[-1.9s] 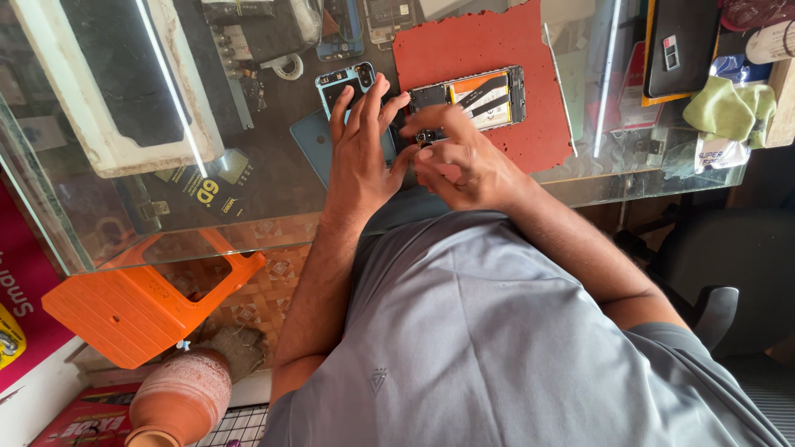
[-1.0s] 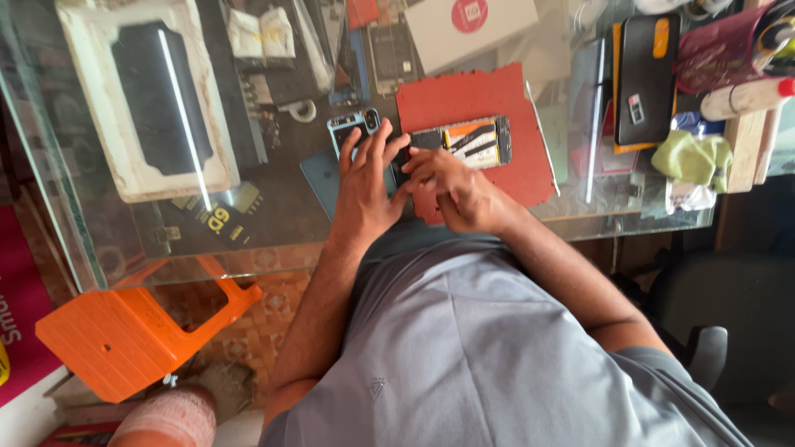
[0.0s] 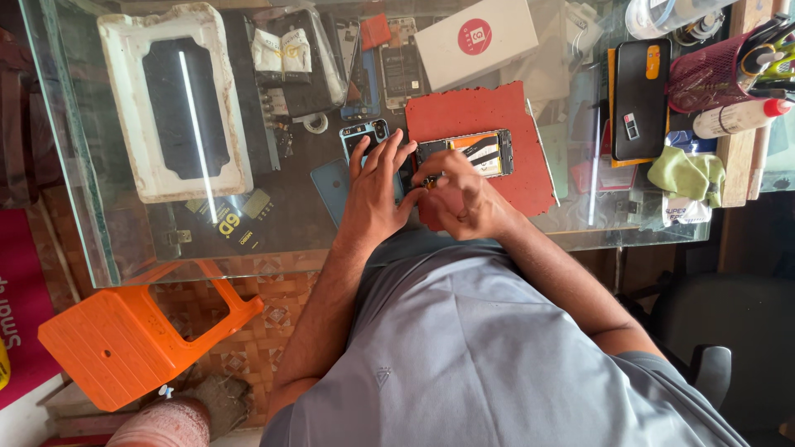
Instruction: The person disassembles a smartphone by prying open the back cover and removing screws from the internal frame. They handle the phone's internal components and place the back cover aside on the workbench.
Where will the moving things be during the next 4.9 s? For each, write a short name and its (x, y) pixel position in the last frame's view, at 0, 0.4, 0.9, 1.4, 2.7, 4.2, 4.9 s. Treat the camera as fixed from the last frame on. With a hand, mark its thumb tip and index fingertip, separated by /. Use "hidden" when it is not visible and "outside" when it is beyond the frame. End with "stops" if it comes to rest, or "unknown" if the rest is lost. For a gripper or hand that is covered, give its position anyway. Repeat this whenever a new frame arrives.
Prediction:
orange precision screwdriver: (432, 181) (452, 163) (443, 125) (441, 153) (446, 150) (437, 133) (514, 132)
left hand: (422, 192)/(400, 134) (426, 190)/(412, 156) (428, 191)/(411, 169) (428, 191)/(412, 168) (431, 189)/(412, 166) (432, 191)/(412, 164) (421, 141)/(414, 142)
right hand: (434, 193)/(455, 181) (449, 175)/(463, 155) (433, 144)/(457, 112) (428, 150)/(435, 133) (428, 146)/(424, 129) (431, 140)/(436, 116) (497, 164)/(504, 110)

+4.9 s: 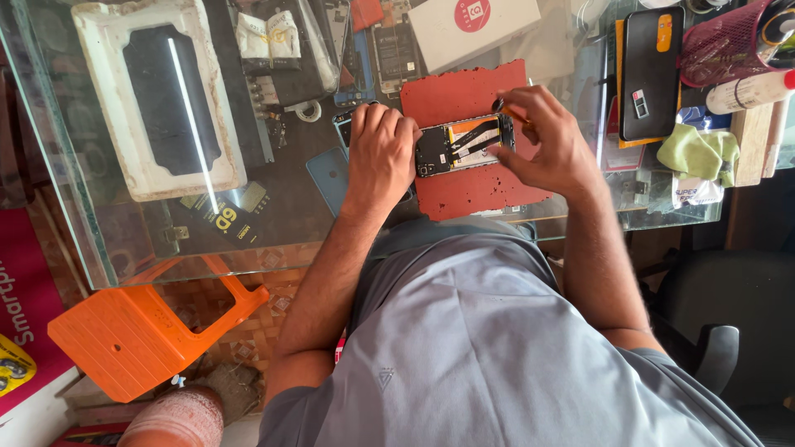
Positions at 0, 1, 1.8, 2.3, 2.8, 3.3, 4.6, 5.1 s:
opened smartphone with exposed battery: (463, 144) (467, 163) (419, 149) (418, 148) (415, 147) (414, 148) (470, 154) (468, 155)
orange precision screwdriver: (515, 118) (510, 132) (443, 198) (443, 207) (441, 208) (443, 207) (528, 142) (525, 142)
black motherboard cover plate: (431, 151) (434, 151) hidden hidden hidden hidden (442, 135) (441, 137)
light blue phone back housing: (366, 151) (377, 159) (384, 150) stops
left hand: (417, 131)/(410, 132) (359, 163)/(368, 146) (397, 192)/(366, 121) (412, 201)/(369, 126) (418, 198)/(365, 124) (402, 209)/(346, 120) (437, 137)/(429, 117) (430, 133)/(423, 122)
right hand: (498, 153)/(505, 95) (489, 163)/(489, 143) (443, 166)/(460, 175) (440, 167)/(452, 173) (437, 167)/(453, 175) (441, 162)/(457, 174) (493, 157)/(501, 153) (489, 160)/(498, 155)

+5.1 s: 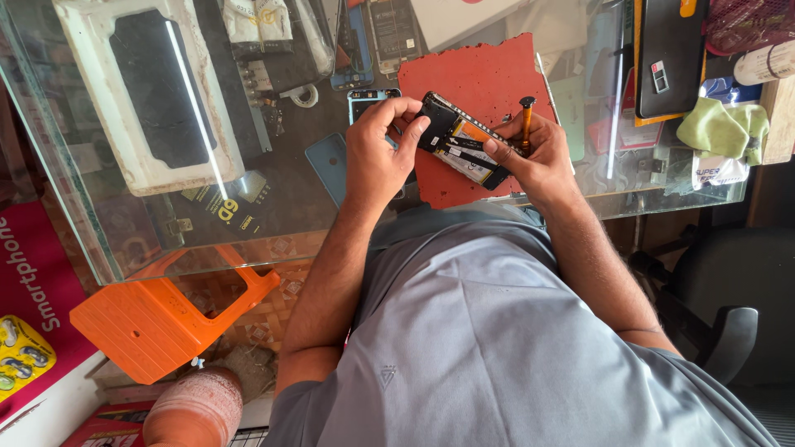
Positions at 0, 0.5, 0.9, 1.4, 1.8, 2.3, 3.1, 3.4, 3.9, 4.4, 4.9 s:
opened smartphone with exposed battery: (466, 140) (467, 139) (481, 128) (465, 136) (465, 133) (465, 134) (458, 125) (460, 126) (458, 127) (457, 124) (455, 120)
orange precision screwdriver: (527, 123) (531, 119) (552, 111) (533, 123) (530, 129) (528, 126) stops
black motherboard cover plate: (436, 122) (403, 123) (380, 130) (374, 128) (368, 125) stops
left hand: (425, 119)/(417, 107) (386, 105)/(391, 96) (375, 121)/(365, 108) (441, 133)/(435, 122) (450, 130)/(441, 124) (442, 129)/(431, 127) (447, 133)/(436, 123) (451, 135)/(429, 126) (446, 134)/(429, 128) (440, 135)/(423, 126) (433, 130)/(427, 122)
right hand: (489, 144)/(498, 139) (496, 139)/(503, 134) (518, 127)/(525, 128) (493, 144)/(503, 140) (487, 147)/(496, 137) (487, 142)/(493, 135) (485, 140)/(496, 130) stops

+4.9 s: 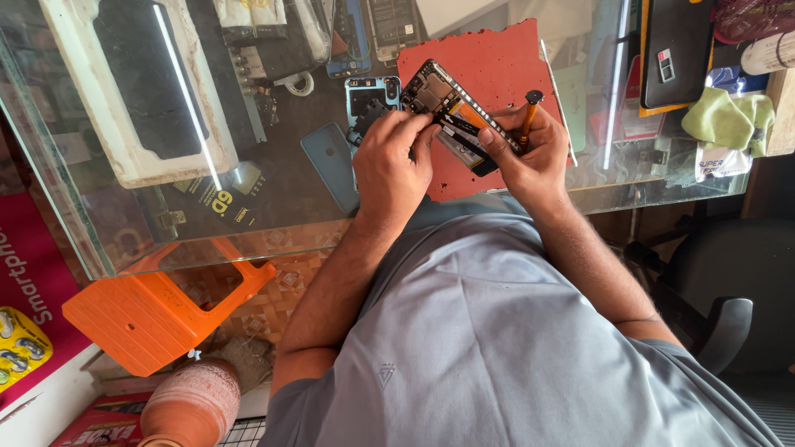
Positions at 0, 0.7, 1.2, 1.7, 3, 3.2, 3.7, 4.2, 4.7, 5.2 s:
opened smartphone with exposed battery: (456, 117) (456, 119) (459, 126) (475, 125) (474, 116) (474, 116) (472, 124) stops
orange precision screwdriver: (528, 118) (525, 119) (521, 121) (538, 102) (618, 82) (613, 87) (571, 100) (547, 96) (533, 85) (537, 91)
left hand: (433, 127)/(427, 118) (436, 127)/(428, 123) (435, 132)/(421, 134) (464, 161)/(433, 111) (363, 109)/(356, 74) (439, 126)/(430, 94) (494, 157)/(490, 116) stops
right hand: (483, 132)/(494, 126) (481, 136)/(491, 126) (479, 138)/(485, 129) (502, 122)/(510, 116) (614, 91)/(621, 86) (598, 93)/(605, 87) (551, 104)/(603, 96) (526, 104)/(562, 99) (519, 95)/(554, 66) (525, 100)/(566, 73)

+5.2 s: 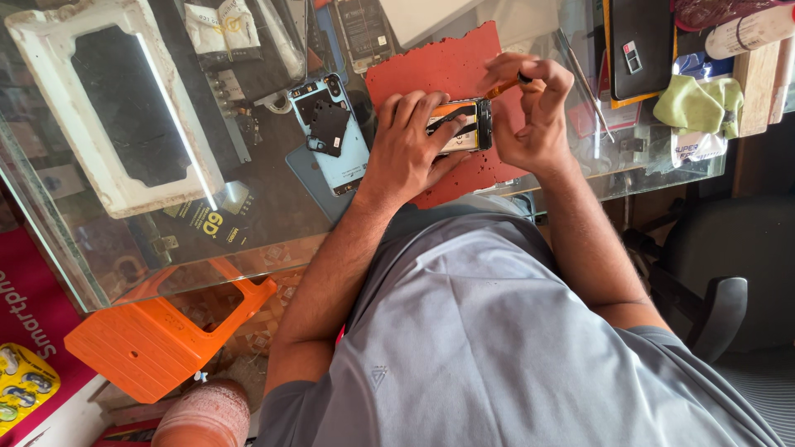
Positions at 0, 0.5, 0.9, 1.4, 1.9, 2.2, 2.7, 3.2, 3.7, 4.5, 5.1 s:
orange precision screwdriver: (503, 88) (507, 81) (508, 83) (525, 89) (535, 98) (521, 109) (508, 107) (521, 106) (515, 105) (522, 99) (524, 99)
left hand: (468, 156)/(459, 119) (467, 156)/(459, 120) (467, 155)/(458, 119) (452, 129)/(446, 122) (347, 131)/(342, 122) (332, 136)/(325, 128) (355, 153)/(345, 133) (452, 162)/(439, 133) (465, 157)/(462, 125) stops
right hand: (495, 98)/(527, 69) (493, 90)/(528, 56) (498, 93)/(536, 55) (505, 103)/(571, 63) (516, 111)/(563, 92) (510, 118)/(544, 104) (503, 116)/(530, 98) (508, 113)/(544, 98) (506, 116)/(534, 97) (497, 110)/(540, 80) (499, 111)/(547, 81)

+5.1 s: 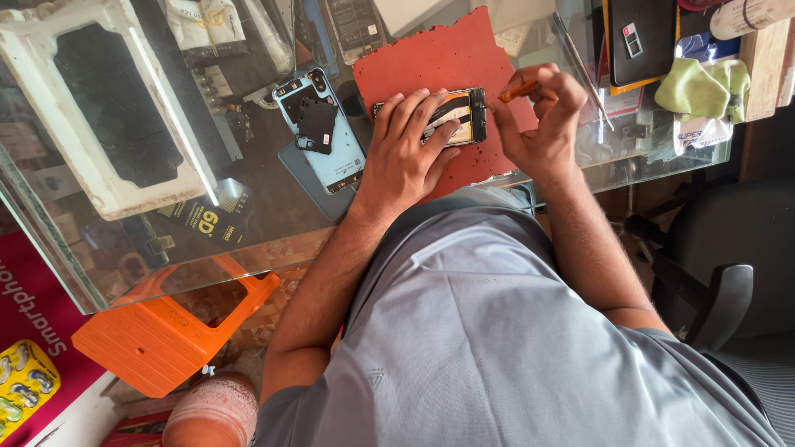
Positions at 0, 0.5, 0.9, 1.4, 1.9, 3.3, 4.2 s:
orange precision screwdriver: (518, 92) (525, 91) (529, 102) (512, 114) (502, 115) (514, 105) (463, 169)
left hand: (458, 151)/(455, 120) (468, 150)/(460, 120) (400, 134)/(396, 127) (345, 151)/(340, 144) (379, 149)/(372, 126) (467, 151)/(473, 124) (463, 152)/(469, 127)
right hand: (493, 104)/(541, 73) (502, 109)/(563, 67) (514, 113)/(561, 78) (506, 121)/(534, 99) (493, 125)/(518, 104) (493, 117)/(530, 89) (478, 156)/(467, 139)

